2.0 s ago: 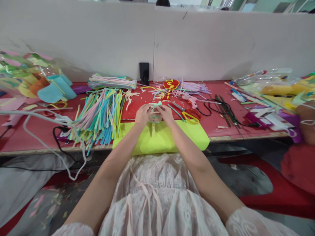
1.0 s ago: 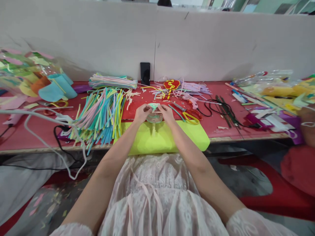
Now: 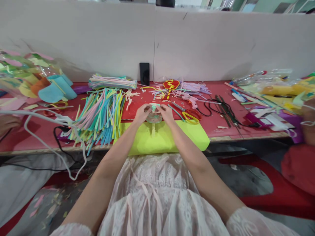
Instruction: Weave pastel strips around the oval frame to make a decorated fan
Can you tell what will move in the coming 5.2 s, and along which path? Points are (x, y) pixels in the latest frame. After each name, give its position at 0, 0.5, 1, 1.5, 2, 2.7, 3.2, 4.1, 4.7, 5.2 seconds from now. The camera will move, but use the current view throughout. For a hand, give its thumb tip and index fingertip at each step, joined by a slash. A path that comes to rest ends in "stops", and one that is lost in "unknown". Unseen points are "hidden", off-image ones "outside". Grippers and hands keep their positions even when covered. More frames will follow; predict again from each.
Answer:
left hand: (152, 110)/(152, 107) (151, 108)/(152, 110) (152, 108)/(150, 114) (152, 108)/(151, 113) (151, 107)/(150, 111) (150, 108)/(149, 107) (146, 103)/(148, 104) (153, 110)/(153, 111) stops

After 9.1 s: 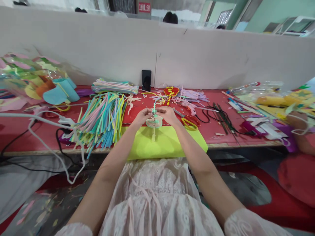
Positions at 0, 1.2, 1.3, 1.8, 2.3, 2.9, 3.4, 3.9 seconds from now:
left hand: (153, 115)/(152, 114) (149, 110)/(149, 106) (149, 109)/(149, 105) (148, 109)/(148, 107) (150, 109)/(150, 107) stops
right hand: (156, 114)/(155, 110) (157, 108)/(153, 108) (156, 107)/(152, 106) (155, 108)/(152, 105) (153, 107)/(153, 104) (153, 107)/(153, 103) (153, 112)/(153, 106) (160, 108)/(159, 108)

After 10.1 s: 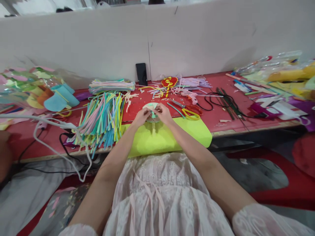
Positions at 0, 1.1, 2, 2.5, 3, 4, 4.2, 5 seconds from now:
small twisted mint-green pipe cleaner: (153, 113) (155, 113) (153, 108) (152, 108) (151, 109) (149, 107) (148, 109) (148, 110)

